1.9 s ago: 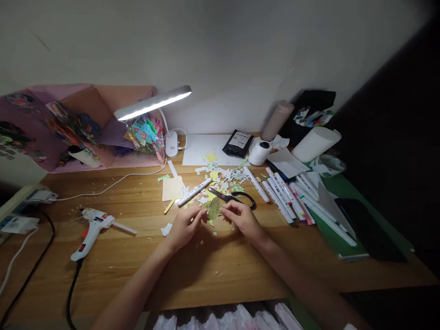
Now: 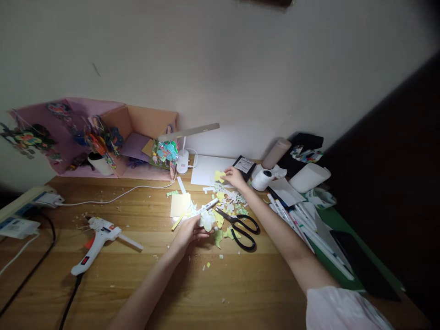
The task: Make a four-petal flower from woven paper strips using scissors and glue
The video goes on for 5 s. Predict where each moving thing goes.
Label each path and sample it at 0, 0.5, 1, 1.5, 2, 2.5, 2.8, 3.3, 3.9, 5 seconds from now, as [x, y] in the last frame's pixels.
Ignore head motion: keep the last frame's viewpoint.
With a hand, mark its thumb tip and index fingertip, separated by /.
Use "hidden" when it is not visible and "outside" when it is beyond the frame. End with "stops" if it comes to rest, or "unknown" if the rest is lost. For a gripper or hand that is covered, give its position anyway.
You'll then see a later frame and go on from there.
green woven paper flower: [207, 220] [211, 233] [215, 237] [218, 235] [219, 234] [217, 235] [218, 235] [220, 231] [214, 261] [218, 166]
yellow paper flower: [219, 176] [218, 228] [221, 231] [232, 221] [223, 227] [221, 228] [220, 227] [233, 193] [219, 175] [219, 175]
left hand: [203, 214]/[208, 218] [210, 217]/[219, 228] [213, 222]/[219, 231] [212, 233]/[222, 230] [216, 230]/[219, 226] [219, 230]/[218, 219] [220, 231]/[219, 224] [217, 228]/[217, 222] [214, 278]/[213, 261] unknown
right hand: [220, 173]/[220, 170] [219, 226]/[223, 222] [221, 225]/[226, 226] [237, 213]/[240, 215] [226, 224]/[229, 221] [225, 223]/[225, 222] [225, 222]/[225, 221] [234, 186]/[235, 187] [222, 245]/[221, 244] [225, 157]/[223, 153]

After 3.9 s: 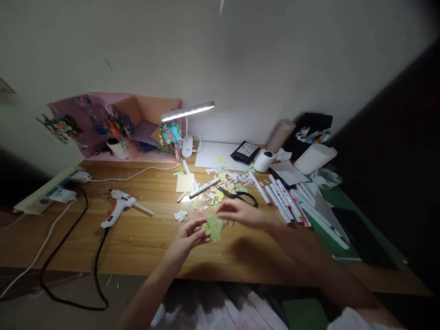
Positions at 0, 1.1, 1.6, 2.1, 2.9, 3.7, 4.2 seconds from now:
green woven paper flower: [213, 226] [219, 149] [214, 150] stops
black scissors: [236, 195] [236, 195] [236, 195] [234, 198] [245, 196] [250, 198] [248, 201]
long white paper strip: [186, 168] [186, 168] [186, 168] [186, 168] [189, 166] [225, 169] [231, 183]
right hand: [217, 209]/[218, 209] [225, 139]/[223, 136] [219, 164]/[219, 166] [246, 208]/[241, 200] [246, 202]/[243, 202] [255, 198]/[238, 209] [246, 204]/[237, 212]

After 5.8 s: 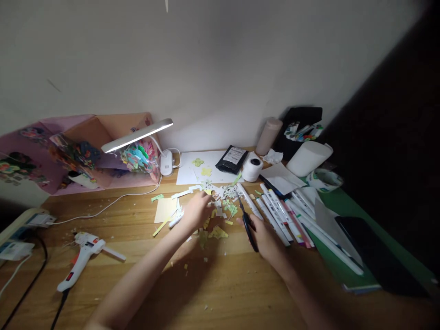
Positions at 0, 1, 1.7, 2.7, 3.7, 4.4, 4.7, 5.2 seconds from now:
small white paper roll: hidden [195, 229] [204, 241] [204, 247] [204, 240] stops
left hand: [210, 206]/[210, 202] [201, 227]/[200, 228] [203, 235]/[208, 255] [206, 240]/[211, 263] [207, 241]/[207, 257] stops

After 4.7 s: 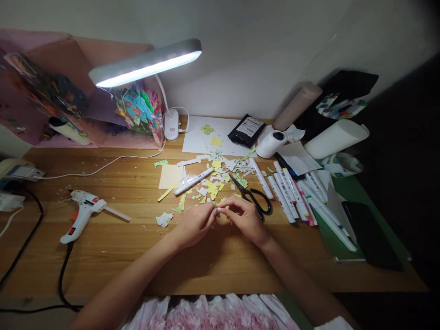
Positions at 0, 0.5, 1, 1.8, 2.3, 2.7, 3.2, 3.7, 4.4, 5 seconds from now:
small white paper roll: [218, 210] [219, 210] [218, 209] [220, 211] [221, 208] [193, 212] [141, 245] [137, 247] [142, 245] [154, 242]
white hot glue gun: [86, 209] [86, 209] [86, 209] [86, 209] [86, 209] [86, 209] [86, 209] [82, 215] [196, 228] [185, 230]
left hand: [217, 212]/[216, 220] [218, 210]/[215, 222] [222, 208]/[215, 220] [222, 210]/[220, 215] [221, 210]/[220, 213] [193, 216]/[192, 220] [140, 242]/[139, 239] [84, 231]/[82, 231] [143, 249]/[145, 244] [151, 243]/[155, 245]
right hand: [220, 209]/[219, 209] [220, 209]/[220, 211] [223, 211]/[218, 213] [226, 211]/[221, 212] [223, 209]/[222, 210] [217, 215]/[215, 212] [208, 224]/[203, 224] [176, 262]/[170, 267] [188, 242]/[181, 238] [170, 244]/[174, 249]

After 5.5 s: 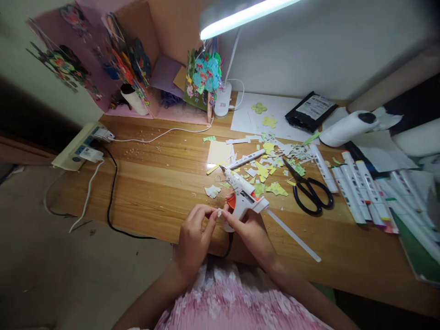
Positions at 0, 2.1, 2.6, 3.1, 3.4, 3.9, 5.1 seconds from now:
small white paper roll: [219, 213] [208, 204] [210, 204] [211, 204] [195, 195] [209, 201] [224, 204]
white hot glue gun: [243, 197] hidden hidden hidden [264, 211] [268, 207] [256, 195]
left hand: [215, 214]/[218, 216] [207, 207]/[207, 208] [209, 208]/[210, 207] [209, 207]/[210, 207] [195, 199]/[195, 200] [207, 203]/[207, 208] [222, 209]/[226, 204]

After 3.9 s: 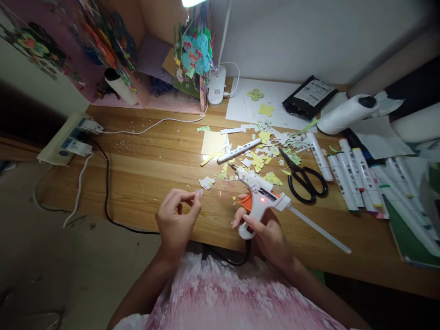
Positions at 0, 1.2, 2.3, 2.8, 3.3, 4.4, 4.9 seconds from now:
small white paper roll: [200, 192] [216, 195] [204, 185] stops
white hot glue gun: [260, 197] [249, 185] [252, 213] [255, 213] [256, 213] hidden hidden
left hand: [199, 195]/[199, 199] [214, 200]/[218, 195] [201, 190]/[204, 184] [204, 192]/[207, 187] [205, 192]/[209, 186] stops
right hand: [241, 213]/[236, 209] [231, 195]/[230, 195] [240, 225]/[241, 231] stops

